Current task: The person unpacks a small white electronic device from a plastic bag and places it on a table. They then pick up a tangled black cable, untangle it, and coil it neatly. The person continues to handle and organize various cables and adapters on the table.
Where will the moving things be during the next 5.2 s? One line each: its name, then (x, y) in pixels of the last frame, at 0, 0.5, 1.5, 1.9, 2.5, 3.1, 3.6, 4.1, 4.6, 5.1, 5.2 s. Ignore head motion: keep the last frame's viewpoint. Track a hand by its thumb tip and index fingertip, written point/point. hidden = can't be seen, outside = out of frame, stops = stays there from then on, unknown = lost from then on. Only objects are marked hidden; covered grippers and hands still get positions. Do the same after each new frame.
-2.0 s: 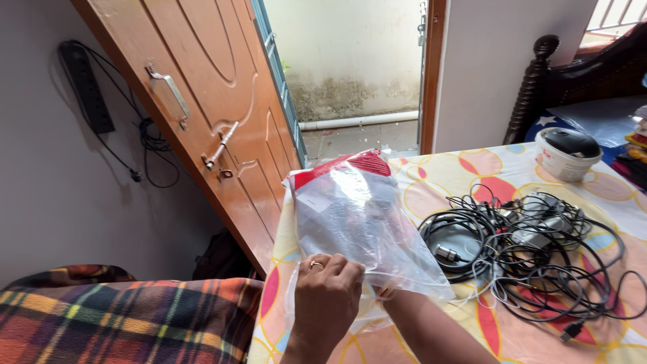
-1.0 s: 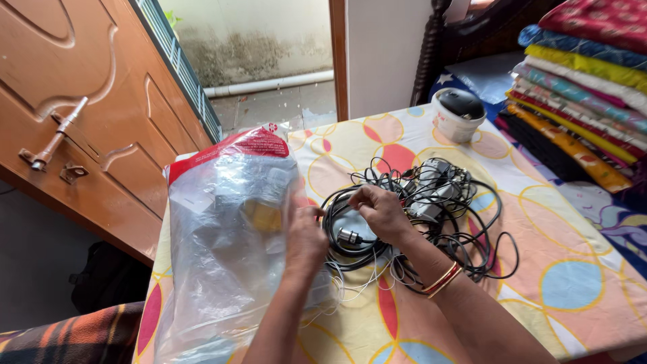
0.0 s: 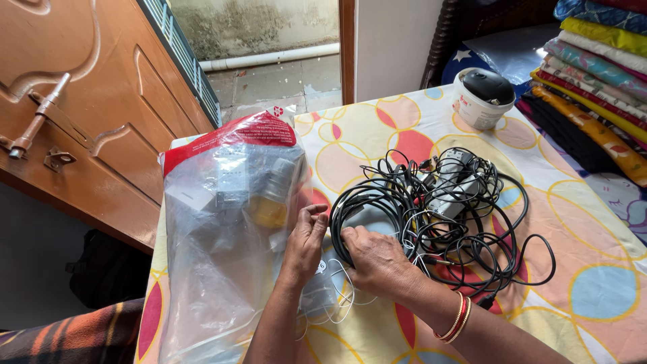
coiled thick black cable with metal connector: (368, 220) (396, 192) (355, 210) (288, 207) (338, 221) (355, 222) (356, 239) (362, 229) (310, 202) (338, 200) (340, 198)
left hand: (323, 214)/(323, 209) (315, 213)/(323, 202) (355, 232)/(352, 219) (280, 228)/(272, 221) (321, 247)/(321, 224) (297, 216)/(334, 210) (327, 230)/(314, 191) (333, 221)/(341, 226) (277, 208)/(293, 221) (318, 215)/(324, 216) (327, 218)/(330, 216)
right hand: (346, 268)/(348, 240) (410, 203)/(396, 175) (382, 213)/(354, 203) (386, 200)/(379, 172) (385, 218)/(364, 199) (393, 211)/(387, 181) (383, 221)/(373, 199) (395, 210)/(389, 178) (380, 208)/(349, 199) (375, 206)/(369, 190) (380, 202)/(374, 192)

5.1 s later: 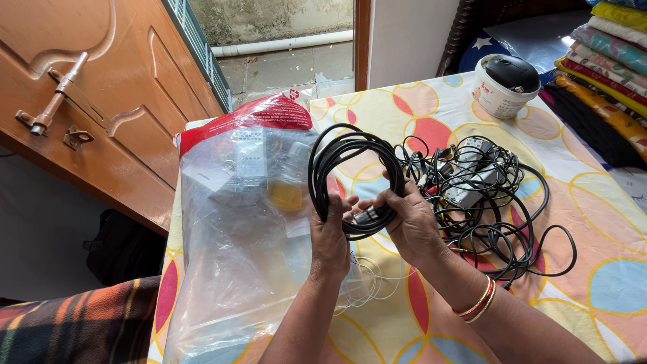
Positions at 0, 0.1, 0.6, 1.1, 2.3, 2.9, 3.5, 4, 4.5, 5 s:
coiled thick black cable with metal connector: (356, 182) (358, 180) (346, 178) (364, 185) (354, 222) (359, 227) (360, 237) (358, 237) (368, 239) (370, 243)
left hand: (334, 198)/(339, 200) (342, 201)/(345, 200) (343, 204)/(335, 200) (367, 213)/(361, 208) (325, 216)/(297, 168) (326, 233)/(328, 178) (343, 203)/(328, 183) (342, 199)/(340, 193) (352, 204)/(348, 194) (354, 203)/(342, 197)
right hand: (391, 190)/(385, 175) (397, 187)/(391, 177) (380, 206)/(379, 189) (388, 199)/(390, 192) (375, 230)/(368, 179) (378, 227)/(370, 179) (370, 220)/(365, 188) (364, 223)/(372, 181) (375, 220)/(368, 207) (377, 210)/(372, 218)

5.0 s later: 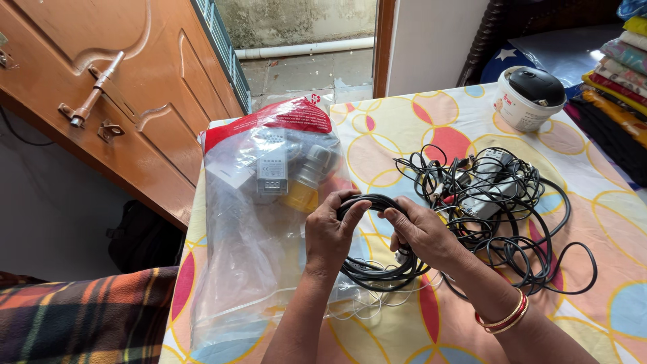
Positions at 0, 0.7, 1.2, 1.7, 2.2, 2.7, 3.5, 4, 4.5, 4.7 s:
clear plastic bag with red strip: (265, 220) (265, 220) (265, 220) (272, 232) (267, 235) (269, 223) (267, 225) (263, 208) stops
coiled thick black cable with metal connector: (380, 243) (383, 222) (398, 200) (380, 360) (328, 278) (295, 177) (295, 173) (286, 159) stops
tangled bundle of cables and adapters: (491, 208) (491, 208) (491, 208) (491, 208) (491, 208) (491, 208) (491, 208) (491, 208) (491, 208) (465, 205)
left hand: (367, 202)/(354, 196) (366, 220)/(326, 182) (262, 320)/(279, 286) (303, 274)/(304, 262) (318, 298)/(323, 275) (319, 301)/(321, 287) (328, 303)/(326, 291) (331, 316)/(348, 272) (426, 198)/(411, 170) (385, 199)/(363, 175)
right hand: (388, 211)/(382, 219) (418, 188)/(402, 198) (445, 174)/(423, 184) (426, 311)/(400, 317) (351, 248)/(332, 248) (334, 211)/(325, 210) (284, 291)/(281, 286) (302, 350)/(291, 356) (480, 149)/(480, 138) (459, 159)/(472, 139)

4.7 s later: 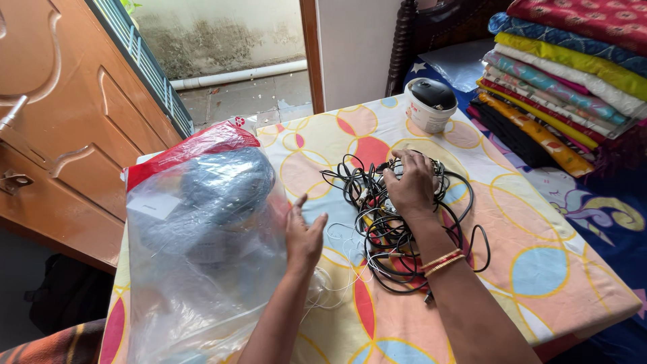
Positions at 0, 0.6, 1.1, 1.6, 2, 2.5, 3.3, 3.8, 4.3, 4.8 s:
tangled bundle of cables and adapters: (399, 212) (395, 215) (350, 225) (364, 219) (360, 224) (361, 229) (365, 226) stops
black RCA cable with red, yellow and white plugs: hidden hidden (311, 212) (308, 211) (307, 212) (309, 217) (316, 214) (316, 210) (358, 181) (346, 187)
left hand: (327, 215)/(305, 195) (294, 217)/(265, 201) (318, 219)/(299, 198) (311, 223)/(298, 202) (311, 223)/(306, 204) (303, 222)/(301, 204) (326, 224)/(325, 208) (295, 218)/(292, 193) (314, 221)/(309, 205) (280, 212)/(283, 205)
right hand: (387, 171)/(395, 152) (430, 157)/(451, 151) (355, 200)/(352, 170) (400, 171)/(406, 149) (346, 193)/(340, 181) (331, 227)/(332, 205) (334, 203)/(340, 185) (326, 214)/(322, 205) (391, 163)/(381, 162) (401, 158)/(394, 157)

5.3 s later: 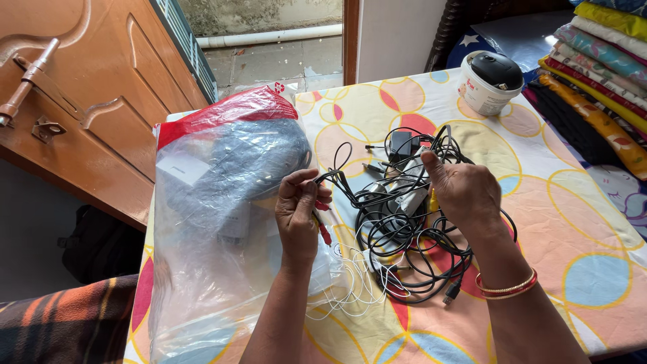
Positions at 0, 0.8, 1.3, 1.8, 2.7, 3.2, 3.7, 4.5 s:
tangled bundle of cables and adapters: (406, 210) (422, 209) (420, 209) (414, 208) (455, 228) (445, 217) (432, 214) (428, 197)
black RCA cable with red, yellow and white plugs: (374, 192) (383, 213) (424, 200) (413, 193) (309, 185) (449, 178) (440, 179) (343, 215)
left hand: (311, 186)/(315, 175) (346, 198)/(336, 172) (363, 208)/(358, 184) (363, 202)/(365, 197) outside (498, 94)/(497, 60) (368, 209)/(362, 184) (328, 194)/(330, 181)
right hand: (424, 157)/(436, 195) (378, 189)/(374, 182) (436, 162)/(425, 151) (457, 156)/(434, 138) (367, 239)/(358, 194) (379, 199)/(374, 196) (443, 153)/(426, 150) (350, 244)/(347, 221)

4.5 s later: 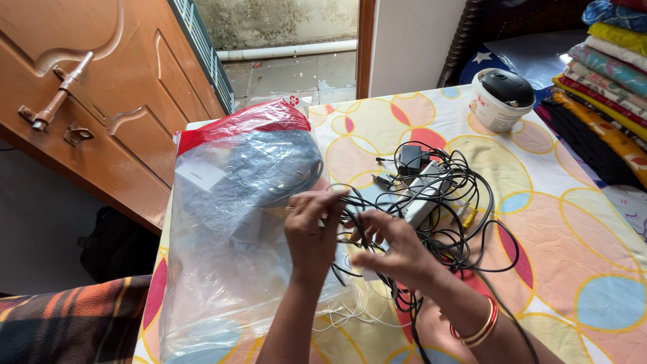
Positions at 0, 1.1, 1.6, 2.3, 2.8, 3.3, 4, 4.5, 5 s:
black RCA cable with red, yellow and white plugs: (352, 222) (347, 226) (347, 197) (347, 236) (366, 228) (347, 222) (336, 199) (352, 219) (353, 224)
left hand: (338, 201)/(339, 190) (308, 202)/(315, 193) (259, 201)/(263, 191) (314, 206)/(324, 198) (333, 210)/(331, 187) (290, 202)/(309, 170) (294, 217)/(284, 165) (300, 205)/(344, 187) (341, 216)/(349, 210)
right hand: (358, 250)/(355, 228) (383, 231)/(385, 209) (476, 182)/(479, 168) (365, 241)/(360, 216) (416, 196)/(413, 195) (396, 209)/(393, 195) (394, 214)/(392, 208) (377, 219)/(381, 214) (375, 224)/(382, 217)

